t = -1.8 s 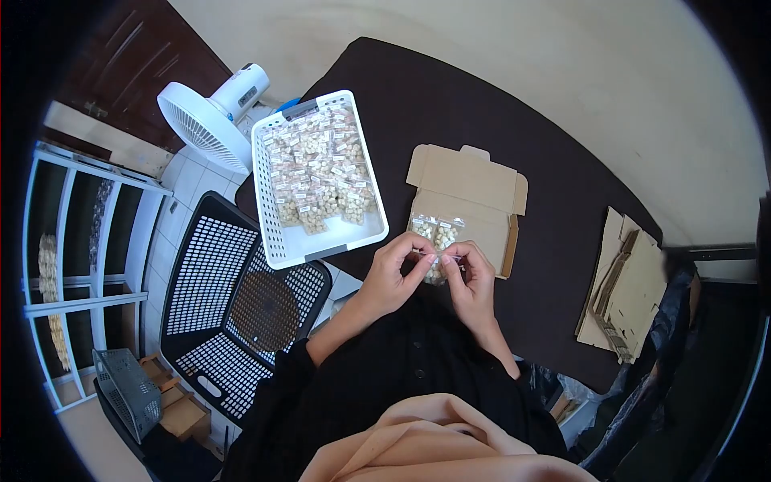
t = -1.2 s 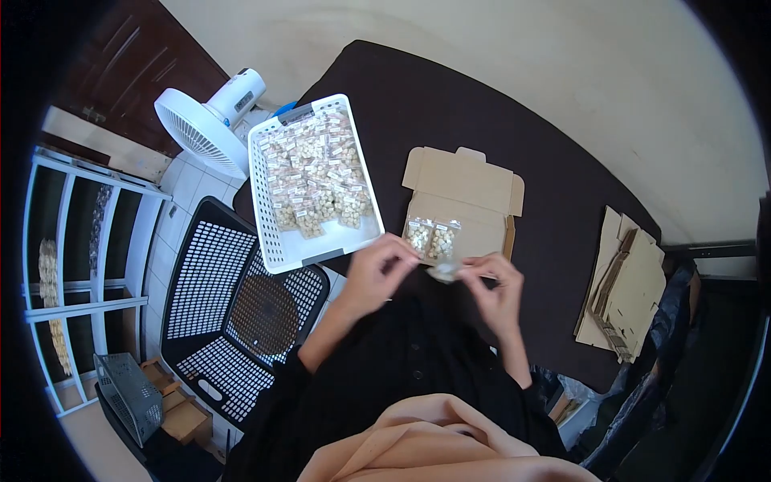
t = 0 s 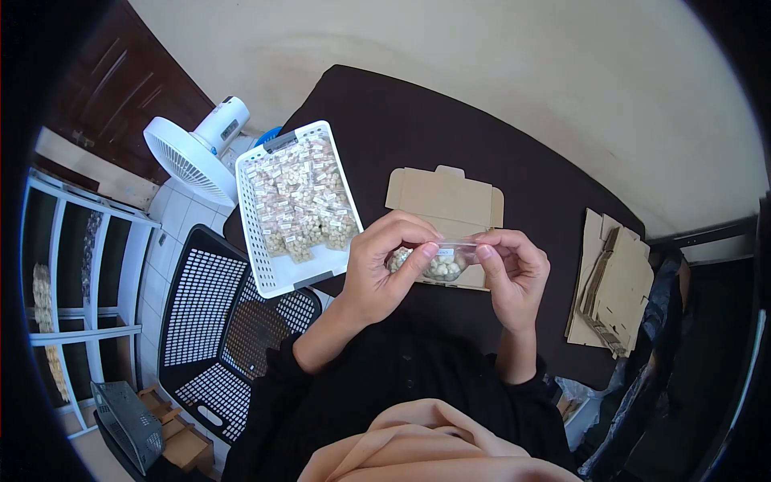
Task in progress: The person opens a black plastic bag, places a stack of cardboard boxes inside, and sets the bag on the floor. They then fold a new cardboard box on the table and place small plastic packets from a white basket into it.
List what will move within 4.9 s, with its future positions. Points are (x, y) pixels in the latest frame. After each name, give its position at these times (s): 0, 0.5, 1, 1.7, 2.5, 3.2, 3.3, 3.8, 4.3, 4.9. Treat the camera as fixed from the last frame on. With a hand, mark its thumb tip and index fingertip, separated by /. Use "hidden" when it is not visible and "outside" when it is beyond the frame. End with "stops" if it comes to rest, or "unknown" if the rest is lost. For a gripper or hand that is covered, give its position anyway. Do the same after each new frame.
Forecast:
small clear packet of pale pieces: (445, 263) (440, 251) (433, 244) (452, 244) (414, 228) (417, 230) (418, 230) (436, 236) (440, 231) (441, 247)
left hand: (432, 247)/(433, 247) (426, 242)/(426, 239) (453, 239)/(451, 231) (439, 237)/(433, 233) (422, 250)/(408, 250) (413, 233)/(413, 246) (413, 233)/(411, 246) (431, 245)/(429, 250) (434, 247)/(430, 243) (434, 250)/(437, 238)
right hand: (479, 248)/(476, 239) (472, 238)/(470, 233) (472, 238)/(471, 231) (475, 233)/(477, 229) (425, 236)/(419, 235) (427, 233)/(422, 236) (427, 235)/(424, 238) (441, 239)/(438, 244) (448, 238)/(441, 240) (451, 242)/(451, 239)

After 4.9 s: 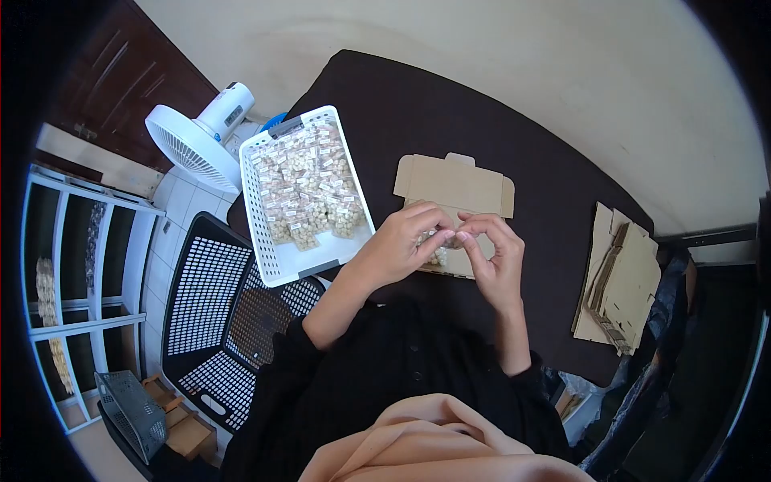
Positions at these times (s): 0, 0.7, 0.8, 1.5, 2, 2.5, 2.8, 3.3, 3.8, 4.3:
small clear packet of pale pieces: (453, 239) (455, 252) (450, 253) (458, 253) stops
small clear packet of pale pieces: (345, 221) (345, 221) (345, 221) (339, 222) (335, 219) (457, 237) (471, 251) (490, 250) stops
small clear packet of pale pieces: (304, 236) (304, 236) (304, 236) (304, 236) (304, 236) (304, 236) (304, 236) (304, 239) (449, 260) (426, 239)
left hand: (445, 240)/(448, 228) (286, 224)/(273, 211) (303, 228)/(292, 206) (347, 228)/(335, 210) (337, 214)/(325, 212) (355, 233)/(344, 208) (303, 237)/(281, 219) (300, 231)/(289, 227) (427, 250)/(426, 230) (432, 268)/(431, 231)
right hand: (462, 233)/(463, 230) (465, 238)/(476, 226) (454, 246)/(466, 231) (475, 242)/(486, 224) (459, 252)/(469, 233) (445, 249)/(457, 229) (463, 256)/(486, 234) (494, 253)/(519, 234) (435, 277)/(442, 249) (484, 265)/(508, 239)

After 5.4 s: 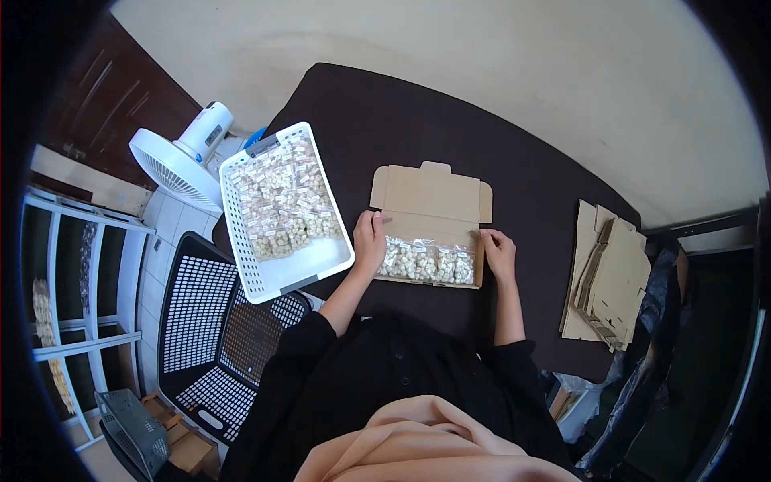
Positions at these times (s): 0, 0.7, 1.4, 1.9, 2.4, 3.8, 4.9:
brown cardboard mailer box: (430, 227) (438, 249) (442, 269) (438, 280) (442, 255) stops
left hand: (380, 216)/(379, 214) (397, 242)/(372, 216) (396, 242)/(390, 236) (388, 258)/(394, 242) (393, 233)/(403, 212) (409, 278)/(399, 231) (394, 285)/(381, 244)
right hand: (484, 230)/(482, 231) (486, 257)/(495, 248) (496, 264)/(500, 264) (492, 281)/(493, 267) (493, 261)/(495, 245) (448, 287)/(460, 260) (456, 297)/(494, 273)

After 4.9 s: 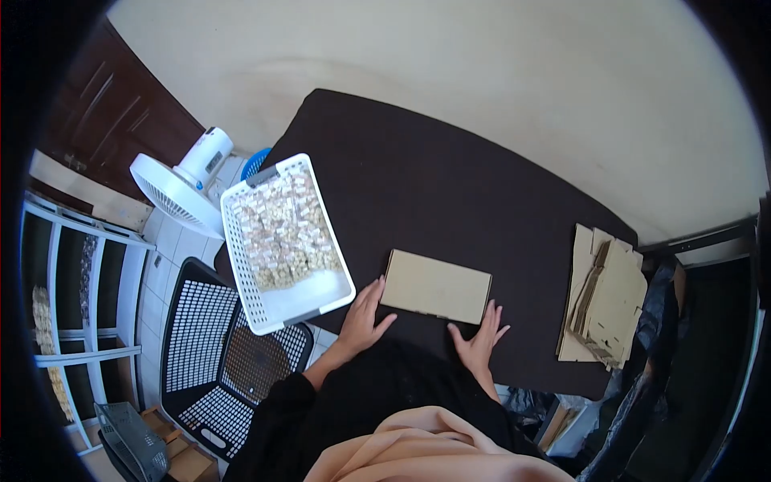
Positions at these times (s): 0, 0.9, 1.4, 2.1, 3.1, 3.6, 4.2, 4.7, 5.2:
brown cardboard mailer box: (436, 287) (356, 100) (361, 107) stops
flat die-cut cardboard box blank: (617, 299) (617, 299) (617, 299) (617, 299) (620, 307) (617, 304) (618, 302) (620, 302) (659, 285)
left hand: (393, 317)/(381, 278) (374, 312)/(374, 302) (379, 310)/(378, 304) (388, 315)/(388, 310) stops
right hand: (454, 326)/(491, 303) (371, 115)/(391, 99) (395, 139)/(404, 115) (583, 321)/(590, 321) (604, 330)/(608, 323) (597, 322)/(601, 312) (591, 309)/(599, 306) (595, 316)/(604, 304) (650, 311)/(651, 305)

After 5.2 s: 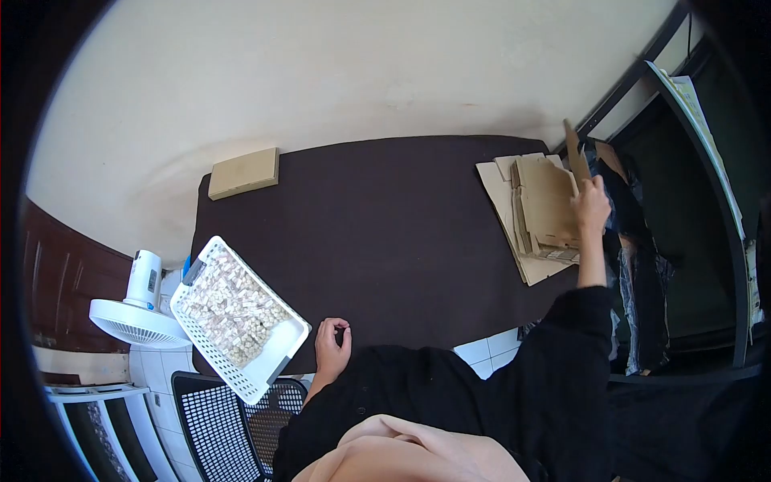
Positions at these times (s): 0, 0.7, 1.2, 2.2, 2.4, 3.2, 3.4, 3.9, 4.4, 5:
flat die-cut cardboard box blank: (578, 166) (389, 259) (368, 258) (360, 257) (360, 258) (358, 256) (358, 256) (355, 247) (354, 248) (360, 257)
left hand: (346, 329)/(343, 326) (352, 304)/(327, 290) (335, 297)/(320, 281) (321, 279)/(295, 255) (318, 266)/(290, 251) (343, 283)/(320, 262) (351, 319)/(334, 295) (335, 291)/(315, 274) (338, 295)/(320, 279) (368, 304)/(337, 264)
right hand: (581, 192)/(579, 186) (416, 269)/(420, 245) (429, 263)/(430, 255) (401, 246)/(407, 219) (391, 229)/(399, 209) (394, 255)/(400, 224) (412, 297)/(406, 264) (399, 265)/(407, 252) (402, 273)/(403, 254) (385, 220)/(397, 202)

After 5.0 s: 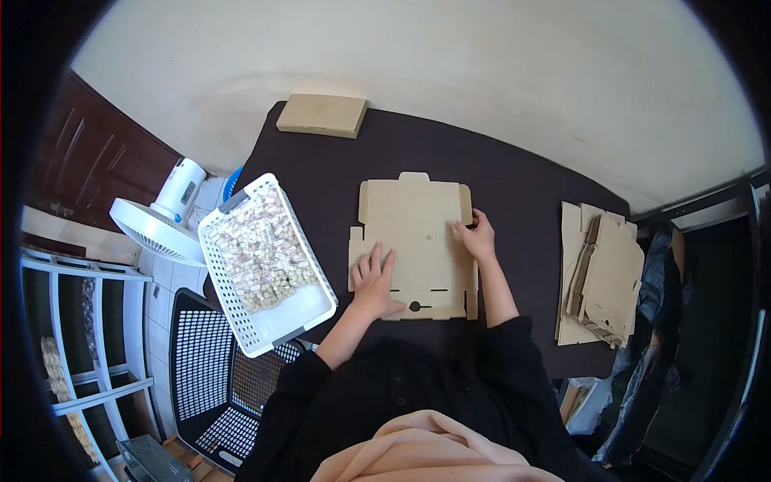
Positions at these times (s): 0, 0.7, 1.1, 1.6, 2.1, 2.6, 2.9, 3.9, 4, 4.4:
flat die-cut cardboard box blank: (414, 248) (414, 273) (414, 276) (418, 273) (416, 267) (418, 247) stops
left hand: (405, 303)/(390, 250) (402, 309)/(379, 278) (422, 304)/(398, 255) (425, 290)/(413, 236) (403, 278)/(415, 236) (417, 305)/(413, 267) (390, 316)/(373, 279) (376, 314)/(383, 311) (376, 314)/(382, 311) (378, 302)/(378, 297)
right hand: (455, 223)/(474, 209) (472, 275)/(465, 257) (473, 279)/(459, 261) (472, 260)/(468, 243) (472, 261)/(460, 239) (466, 222)/(475, 209) (473, 240)/(495, 221) (470, 295)/(465, 286) (466, 295)/(463, 288) (473, 305)/(462, 296)

